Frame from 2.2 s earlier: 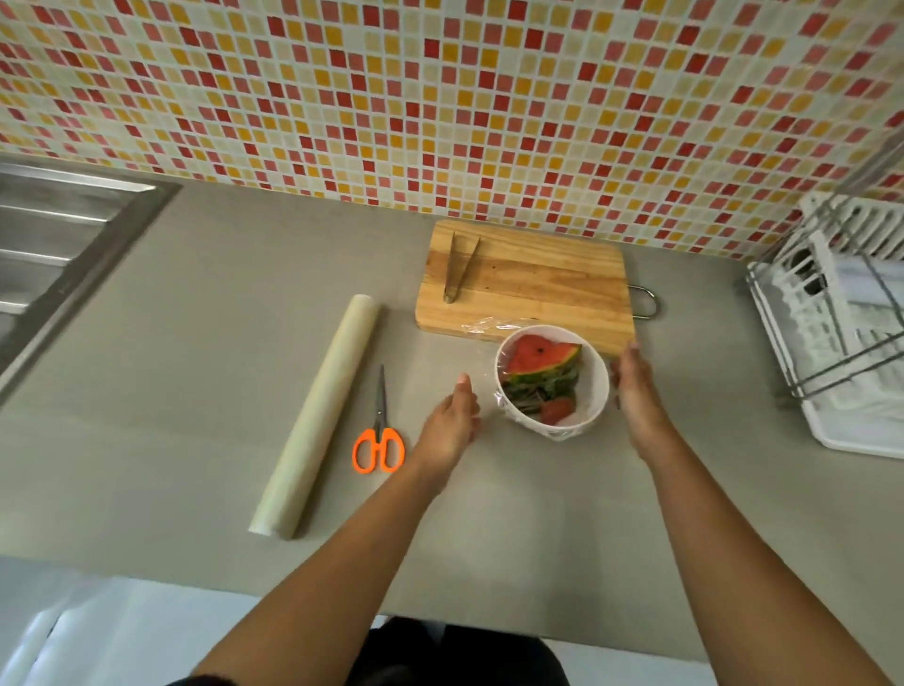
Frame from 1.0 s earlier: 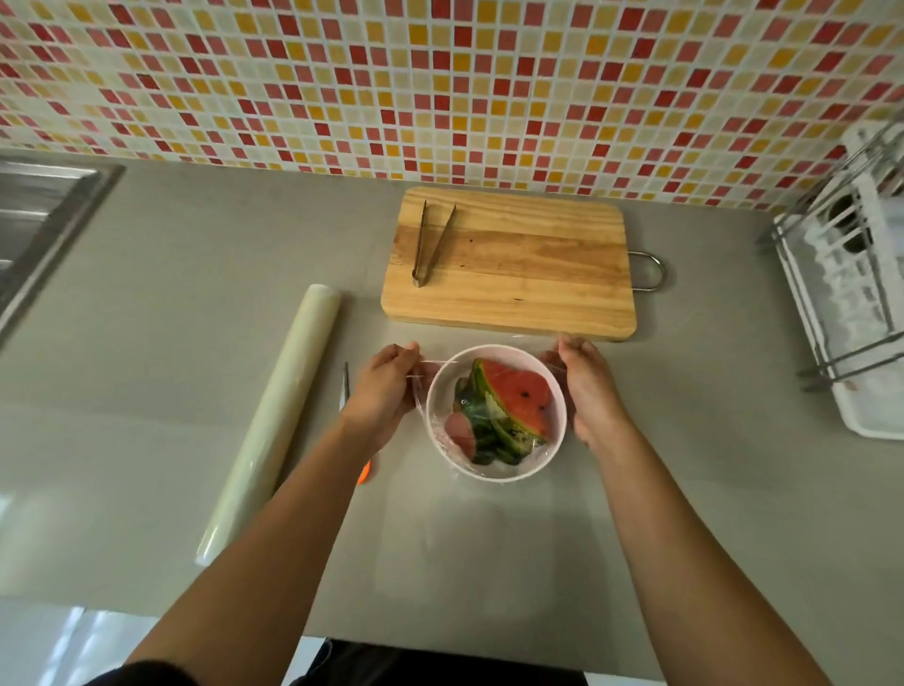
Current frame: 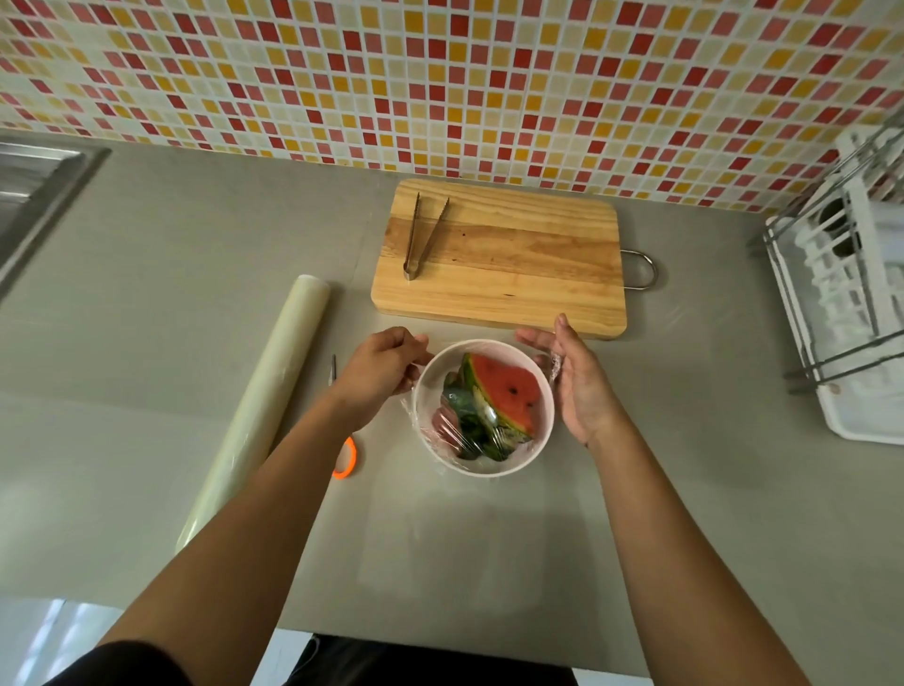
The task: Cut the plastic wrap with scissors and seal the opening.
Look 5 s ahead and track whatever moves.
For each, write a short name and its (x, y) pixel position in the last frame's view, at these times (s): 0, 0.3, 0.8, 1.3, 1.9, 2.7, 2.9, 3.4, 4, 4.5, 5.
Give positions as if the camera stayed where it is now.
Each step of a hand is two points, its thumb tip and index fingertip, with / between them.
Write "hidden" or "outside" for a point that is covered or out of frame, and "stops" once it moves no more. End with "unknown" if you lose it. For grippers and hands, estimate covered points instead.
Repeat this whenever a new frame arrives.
left hand: (425, 335)/(420, 359) (423, 328)/(418, 354) (420, 335)/(409, 361) (445, 321)/(437, 356) (438, 330)/(437, 353) (439, 356)/(450, 355) (441, 356)/(450, 359) (369, 344)/(417, 379) (409, 341)/(440, 371) (421, 335)/(425, 353) (420, 326)/(419, 342)
right hand: (551, 318)/(512, 340) (566, 318)/(516, 325) (575, 325)/(514, 324) (579, 323)/(512, 324) (572, 320)/(509, 326) (572, 324)/(515, 365) (588, 330)/(552, 357) (568, 316)/(489, 351) (532, 323)/(501, 369) (478, 312)/(477, 322) (479, 307)/(477, 317)

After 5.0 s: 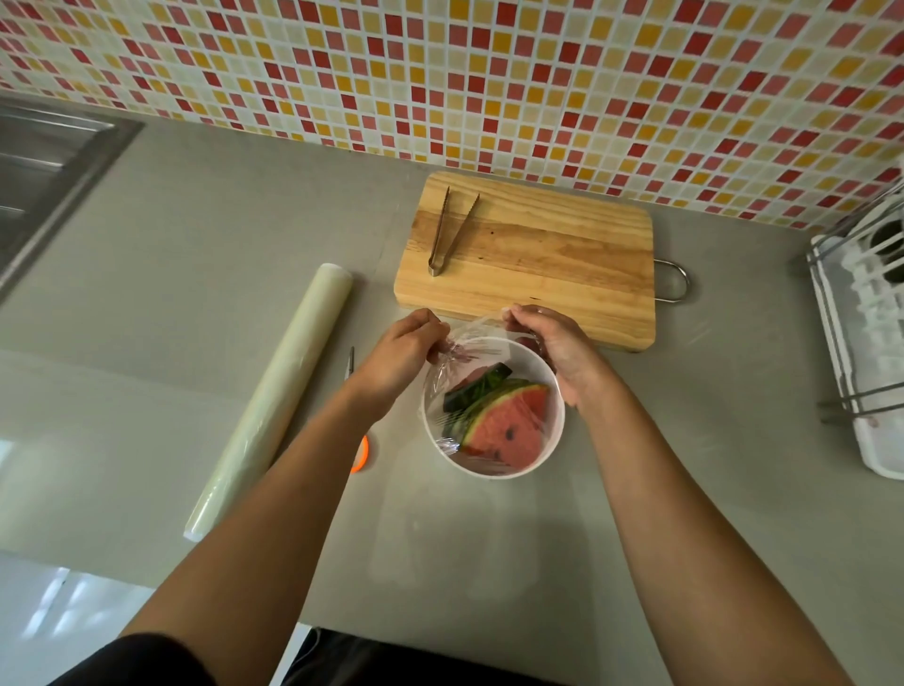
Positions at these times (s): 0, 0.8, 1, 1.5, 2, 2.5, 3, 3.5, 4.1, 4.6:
clear sheet of plastic wrap: (492, 397) (492, 397) (492, 399) (490, 400) (488, 406) (488, 413) stops
left hand: (443, 325)/(441, 342) (466, 336)/(469, 342) (454, 323)/(450, 336) (446, 316)/(450, 331) (468, 322)/(469, 338) (463, 344)/(475, 336) (439, 357)/(465, 336) (421, 346)/(465, 341) (434, 334)/(464, 371) (444, 333)/(453, 343)
right hand: (505, 310)/(502, 320) (509, 306)/(501, 317) (511, 304)/(498, 317) (513, 306)/(499, 321) (533, 320)/(517, 331) (524, 347)/(516, 341) (555, 373)/(541, 342) (566, 344)/(503, 338) (567, 336)/(505, 374) (576, 338)/(511, 367)

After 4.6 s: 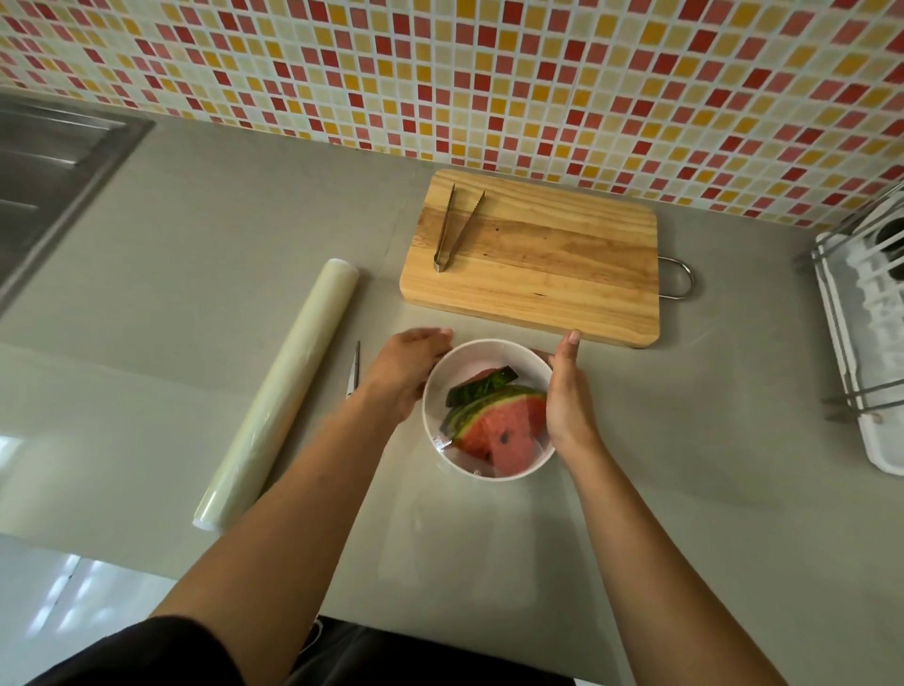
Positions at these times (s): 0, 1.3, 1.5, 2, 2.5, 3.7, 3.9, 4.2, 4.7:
white bowl of watermelon slices: (493, 409) (507, 401) (511, 403) (510, 401) (512, 394) (519, 395) stops
clear sheet of plastic wrap: (493, 407) (507, 400) (511, 401) (510, 399) (512, 393) (518, 393) stops
left hand: (449, 327)/(458, 338) (405, 310)/(428, 301) (440, 331)/(468, 319) (460, 320)/(490, 341) (408, 312)/(454, 309) (442, 314)/(494, 333) (440, 310)/(479, 341) (437, 310)/(455, 354) (466, 305)/(461, 374)
right hand: (580, 331)/(515, 362) (618, 393)/(569, 368) (602, 361)/(564, 324) (573, 333)/(523, 353) (607, 356)/(551, 352) (601, 341)/(546, 333) (610, 344)/(553, 336) (622, 348)/(562, 338) (617, 349)/(558, 338)

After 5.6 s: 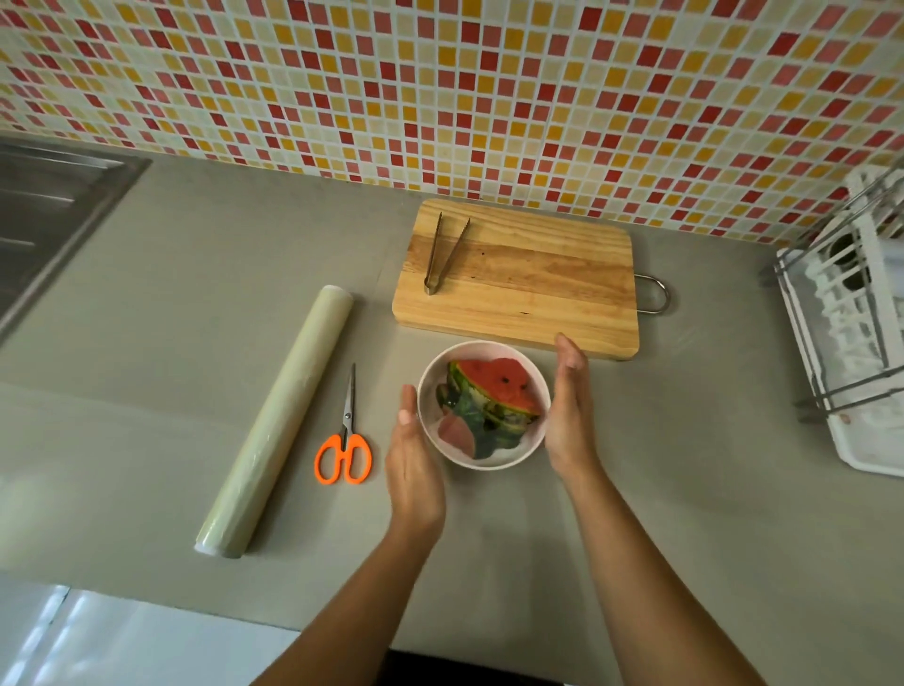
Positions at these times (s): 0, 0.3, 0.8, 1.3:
left hand: (406, 406)/(410, 381) (405, 344)/(452, 343) (412, 330)/(424, 356) (389, 358)/(449, 368)
right hand: (565, 354)/(552, 338) (559, 368)/(520, 355) (566, 366)/(516, 373) (582, 369)/(512, 365)

